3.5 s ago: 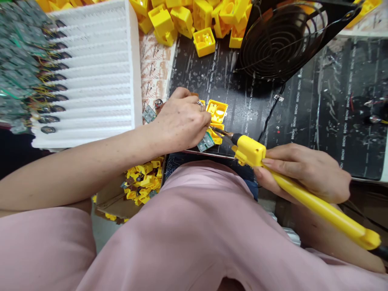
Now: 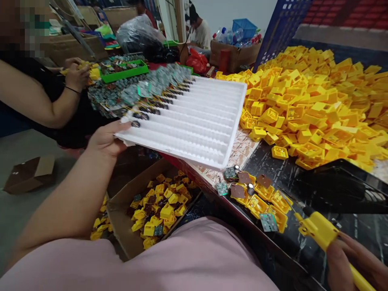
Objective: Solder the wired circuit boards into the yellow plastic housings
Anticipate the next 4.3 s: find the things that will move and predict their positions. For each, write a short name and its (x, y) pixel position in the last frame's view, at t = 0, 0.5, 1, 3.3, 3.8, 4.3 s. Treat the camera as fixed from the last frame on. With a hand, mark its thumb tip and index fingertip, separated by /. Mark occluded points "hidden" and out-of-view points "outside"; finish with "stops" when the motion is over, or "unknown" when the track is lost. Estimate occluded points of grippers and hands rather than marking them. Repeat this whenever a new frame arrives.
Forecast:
yellow soldering gun: hidden hidden (362, 264) outside (346, 236) (275, 177)
white ridged tray of wired circuit boards: hidden (173, 124) (194, 121) (193, 117) stops

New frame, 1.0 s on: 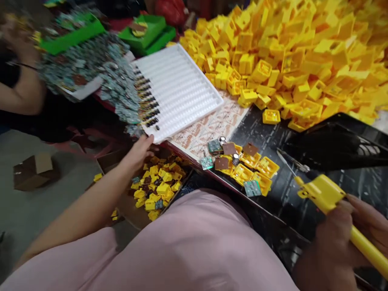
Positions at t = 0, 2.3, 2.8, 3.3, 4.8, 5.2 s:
yellow soldering gun: (339, 217) outside (330, 194) (264, 145) (294, 152) (297, 162)
yellow plastic housing: hidden hidden hidden hidden (263, 154) (266, 165)
left hand: (158, 133)/(156, 140) (284, 119)/(285, 121) (251, 138)/(248, 145) (231, 149)/(242, 143) (233, 156)/(238, 148) (235, 155)/(230, 146)
right hand: (326, 205)/(348, 194) outside unknown

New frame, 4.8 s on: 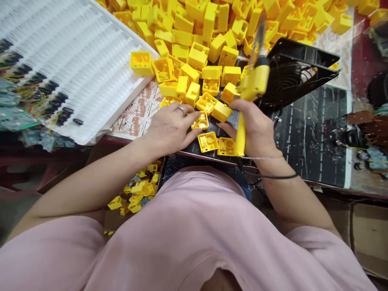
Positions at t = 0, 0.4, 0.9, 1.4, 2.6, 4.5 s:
yellow soldering gun: (249, 97) (254, 109) (245, 110) (248, 105) (216, 125) hidden
yellow plastic housing: (221, 112) (228, 122) (226, 123) (225, 124) hidden (229, 126)
yellow plastic housing: (169, 103) (169, 103) (169, 113) (170, 122) (189, 139) (189, 139)
yellow plastic housing: hidden hidden hidden (169, 95) (185, 120) (192, 120)
left hand: (194, 125)/(197, 114) (196, 123)/(190, 115) (184, 108)/(186, 110) (177, 128)/(165, 125) (174, 123)/(183, 113) (35, 90)/(56, 107)
right hand: (222, 124)/(224, 110) (234, 128)/(230, 118) (229, 130)/(224, 115) (224, 125)/(223, 113) (200, 145)/(190, 132) unknown

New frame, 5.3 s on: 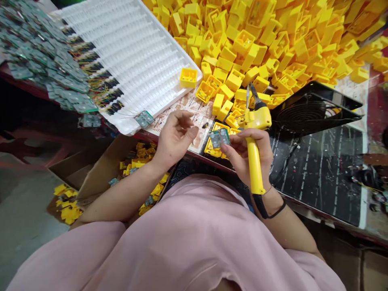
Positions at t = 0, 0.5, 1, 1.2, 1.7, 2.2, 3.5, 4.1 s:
yellow soldering gun: (254, 137) (246, 145) (284, 157) (301, 162) (270, 163) (289, 159) (272, 161) (282, 163)
small green wired circuit board: (219, 138) (210, 141) hidden hidden hidden hidden hidden hidden
left hand: (209, 129)/(199, 124) (231, 120)/(211, 127) (207, 130)/(206, 132) (208, 132)/(207, 134) (206, 133)/(204, 135) (205, 133)/(202, 134) (212, 124)/(210, 127) (211, 123)/(209, 127)
right hand: (217, 148)/(235, 139) (216, 156)/(226, 147) unknown

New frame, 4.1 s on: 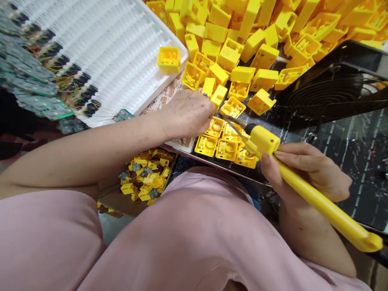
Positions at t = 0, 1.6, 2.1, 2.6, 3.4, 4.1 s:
yellow soldering gun: (284, 168) (292, 158) (297, 164) (318, 182) (289, 185) (346, 211)
small green wired circuit board: (124, 116) (124, 116) (110, 110) (212, 154) (233, 179) hidden
left hand: (202, 117)/(202, 120) (204, 111)/(210, 112) (76, 86)/(101, 96) (206, 148)/(194, 146) (225, 176)/(239, 160) (192, 134)/(194, 134)
right hand: (250, 153)/(264, 163) (272, 162)/(294, 133) (268, 153)/(294, 137) (286, 191)/(298, 159) (235, 175)/(261, 183) (327, 222)/(378, 168)

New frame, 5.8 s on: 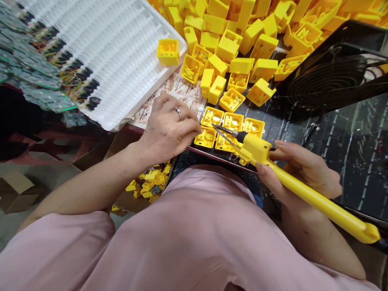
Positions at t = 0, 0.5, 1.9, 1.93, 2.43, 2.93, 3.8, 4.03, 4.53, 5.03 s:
yellow soldering gun: (279, 172) (269, 185) (274, 152) (274, 152) (274, 151) (271, 151) (289, 154) (285, 155) (283, 158) (285, 153)
left hand: (198, 126)/(196, 134) (202, 136)/(191, 143) (203, 109)/(202, 112) (203, 109)/(202, 113) (203, 108)/(205, 114) (201, 108)/(203, 114) (202, 109)/(204, 115) (201, 108)/(203, 115) (202, 116)/(200, 121) (199, 111)/(201, 114)
right hand: (252, 161)/(272, 142) (237, 176)/(252, 180) (242, 141)/(255, 133) (241, 139)/(254, 132) (239, 138)/(257, 133) (238, 137)/(249, 138) (258, 140)/(275, 122) (251, 145)/(267, 124) (250, 146)/(271, 125) (263, 153)/(297, 122)

